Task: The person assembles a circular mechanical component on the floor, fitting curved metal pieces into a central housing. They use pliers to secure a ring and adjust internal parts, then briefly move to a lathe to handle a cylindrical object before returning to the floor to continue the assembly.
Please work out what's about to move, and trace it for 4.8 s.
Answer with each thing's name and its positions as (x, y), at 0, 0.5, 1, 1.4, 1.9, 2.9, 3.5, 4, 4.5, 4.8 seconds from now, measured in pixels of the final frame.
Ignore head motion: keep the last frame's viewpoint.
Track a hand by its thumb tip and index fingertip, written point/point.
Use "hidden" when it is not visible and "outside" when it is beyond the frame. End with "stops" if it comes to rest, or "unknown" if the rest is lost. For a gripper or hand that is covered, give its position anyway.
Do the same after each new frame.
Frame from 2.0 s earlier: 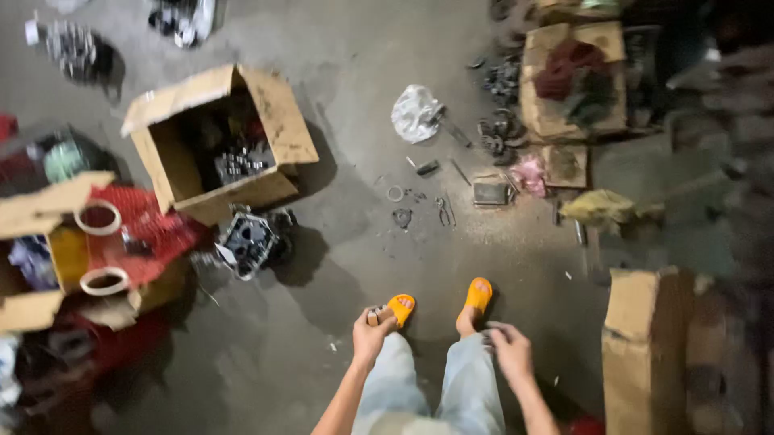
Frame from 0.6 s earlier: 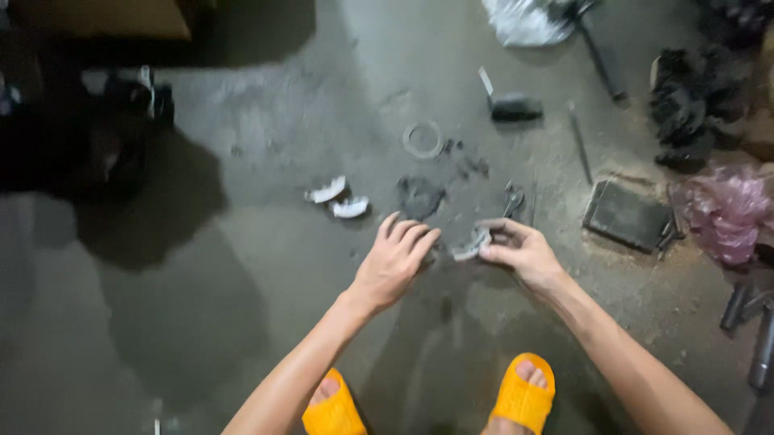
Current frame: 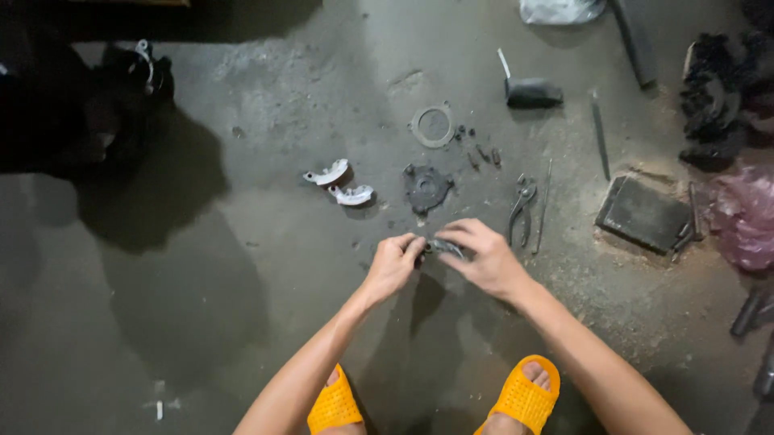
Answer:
curved metal clutch shoe: (445, 248) (454, 205) (452, 214) (445, 246) (437, 248) (422, 251) (377, 236) (377, 236) (386, 226) (380, 210)
curved metal clutch shoe: (352, 196) (352, 196) (352, 196) (343, 204) (421, 264) (459, 224) (447, 266) (440, 258) (433, 252) (433, 252)
curved metal clutch shoe: (328, 174) (328, 174) (328, 174) (328, 174) (328, 174) (328, 174) (341, 210) (424, 263) (443, 208) (434, 203)
round dark clutch base plate: (427, 188) (415, 203) (422, 205) (439, 216) (420, 211) (425, 222) (414, 233) (414, 233) (412, 224) (408, 216)
left hand: (421, 242)/(425, 256) (417, 232)/(413, 222) (409, 225)/(405, 226) (390, 206)/(387, 192) (414, 245)/(420, 247) (429, 280)/(423, 262) (341, 206)/(344, 218) (412, 257)/(410, 263) (387, 240)/(386, 217) (372, 217)/(378, 207)
right hand: (442, 256)/(439, 237) (446, 202)/(447, 195) (454, 216)/(457, 212) (444, 247)/(445, 233) (436, 255)/(432, 245) (457, 223)/(457, 215) (453, 247)/(451, 241) (426, 272)/(425, 248) (436, 214)/(437, 203) (430, 208)/(430, 202)

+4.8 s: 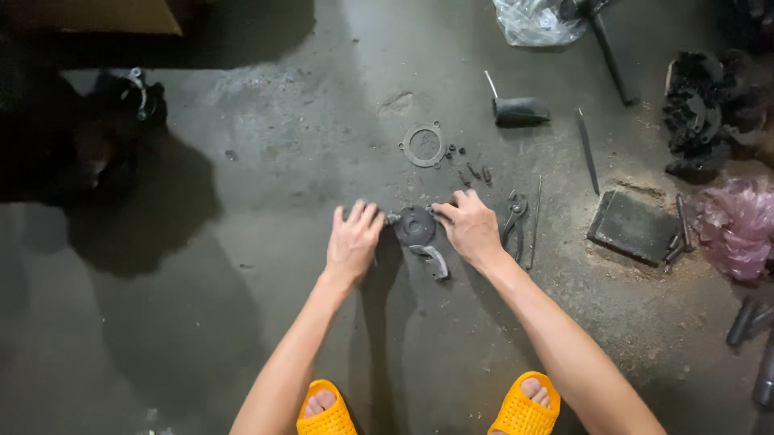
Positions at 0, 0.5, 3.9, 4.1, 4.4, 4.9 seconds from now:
curved metal clutch shoe: (385, 219) (361, 186) hidden hidden hidden hidden
curved metal clutch shoe: (441, 213) (423, 221) hidden hidden hidden hidden
round dark clutch base plate: (414, 226) (388, 221) hidden hidden hidden hidden
left hand: (376, 226)/(383, 215) (275, 362)/(273, 321) unknown
right hand: (437, 217)/(436, 211) (503, 288)/(506, 267) unknown

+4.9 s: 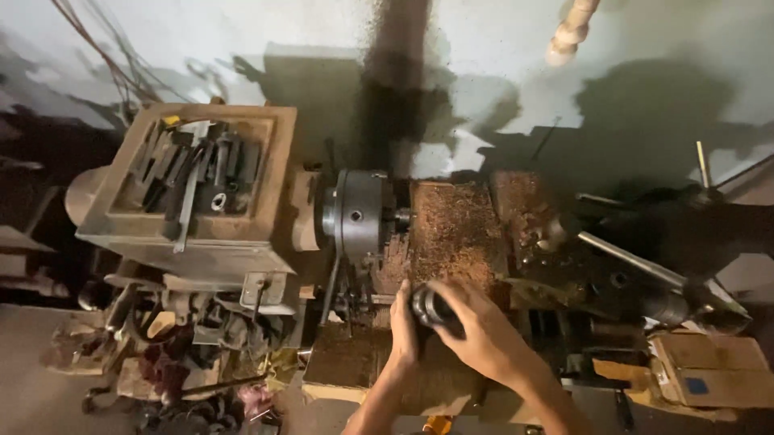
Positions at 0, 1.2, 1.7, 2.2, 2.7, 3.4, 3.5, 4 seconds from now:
small cylindrical jar: (424, 307) (428, 334) (433, 344) (431, 328) (413, 317) (418, 302) (414, 300) (405, 297)
black jar lid: (445, 311) (440, 333) (440, 337) (447, 330) (479, 307) (442, 295) (436, 293) (423, 289)
left hand: (405, 286)/(429, 292) (423, 308)/(436, 322) (432, 319)/(458, 329) (429, 299)/(431, 312) (401, 287)/(416, 305) (402, 278)/(416, 283) (399, 276)/(404, 282) (387, 278)/(404, 281)
right hand: (438, 331)/(434, 281) (446, 340)/(449, 343) (441, 337)/(431, 331) (448, 339)/(453, 338) (475, 304)/(470, 307) (439, 320)/(439, 273) (430, 318)/(430, 270) (419, 307)/(421, 271)

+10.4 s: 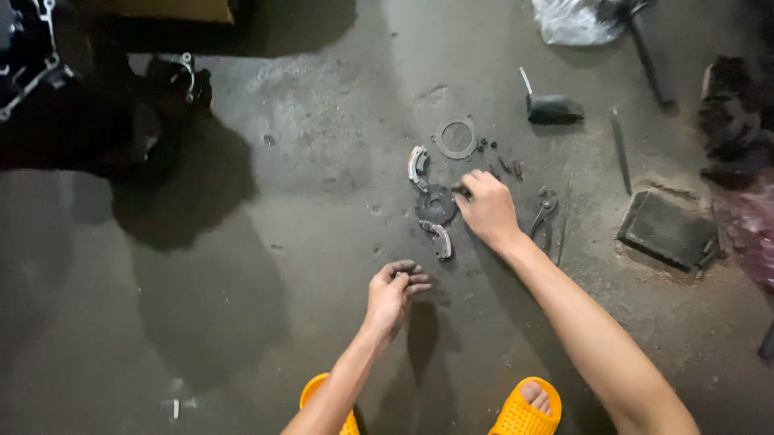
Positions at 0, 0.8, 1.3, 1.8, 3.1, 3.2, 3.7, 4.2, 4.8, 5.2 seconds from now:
curved metal clutch shoe: (416, 166) (416, 166) (416, 166) (416, 166) (416, 166) (416, 166) (416, 166) (416, 166) (377, 183) (385, 193)
curved metal clutch shoe: (463, 192) (474, 198) (481, 201) (467, 195) (471, 203) (471, 203) (471, 203) (471, 203) (426, 216) (427, 194)
small black rubber dampers: (403, 278) (407, 251) (413, 251) (402, 255) (408, 257) (408, 257) hidden hidden hidden hidden
left hand: (406, 273)/(410, 263) (399, 250)/(408, 237) (404, 252)/(408, 234) (398, 253)/(401, 245) (405, 261)/(404, 257) (405, 259)/(403, 256) (399, 264)/(396, 259) (400, 272)/(398, 265) (380, 196)/(369, 180) (380, 213)/(379, 189)
right hand: (456, 199)/(461, 194) (452, 205)/(448, 199) (416, 255)/(412, 245) (460, 214)/(456, 205) (411, 261)/(406, 254) (410, 261)/(406, 254) (420, 213)/(415, 204) (421, 207)/(418, 201) (431, 236)/(439, 211) (429, 210)/(439, 190)

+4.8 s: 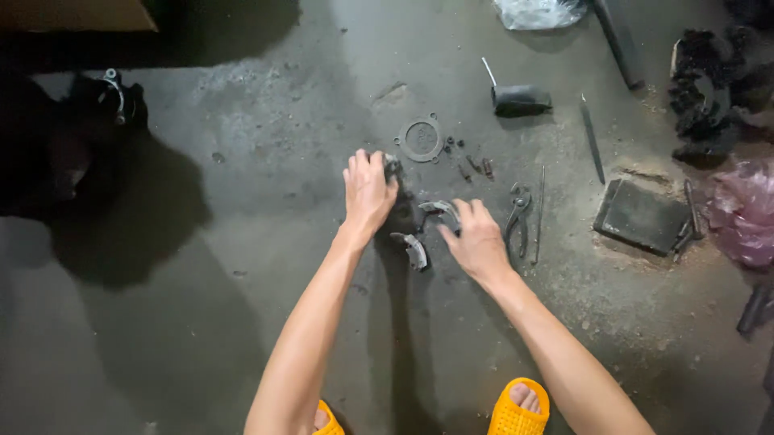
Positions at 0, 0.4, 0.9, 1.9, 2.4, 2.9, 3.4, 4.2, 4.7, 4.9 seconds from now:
curved metal clutch shoe: (391, 167) (401, 178) (398, 187) (398, 188) (400, 186) (403, 183) (406, 180) (421, 171) hidden hidden
curved metal clutch shoe: (414, 249) (414, 249) (420, 235) (420, 234) (416, 228) (404, 222) (409, 212) (417, 198) (398, 256) (399, 263)
curved metal clutch shoe: (440, 209) (443, 185) (443, 181) (439, 188) (446, 176) (440, 163) (433, 151) (462, 157) (410, 207) (411, 213)
round dark clutch base plate: (406, 213) (406, 213) (419, 210) (423, 210) (414, 208) (405, 207) (429, 177) (442, 179) (401, 231) (403, 239)
left hand: (394, 182)/(383, 163) (392, 200)/(392, 175) (411, 242)/(391, 180) (411, 245)/(394, 184) (411, 241)/(398, 179) (406, 232)/(396, 179) (409, 248)/(406, 225) (389, 231)/(388, 217) (420, 278)/(403, 184) (426, 286)/(412, 192)
right hand: (445, 229)/(455, 203) (445, 201)/(458, 180) (446, 210)/(447, 205) (452, 197)/(456, 198) (431, 237)/(409, 172) (422, 234)/(399, 169) (412, 182)/(449, 132) (422, 204)/(436, 141) (409, 266)/(423, 187) (413, 272)/(428, 188)

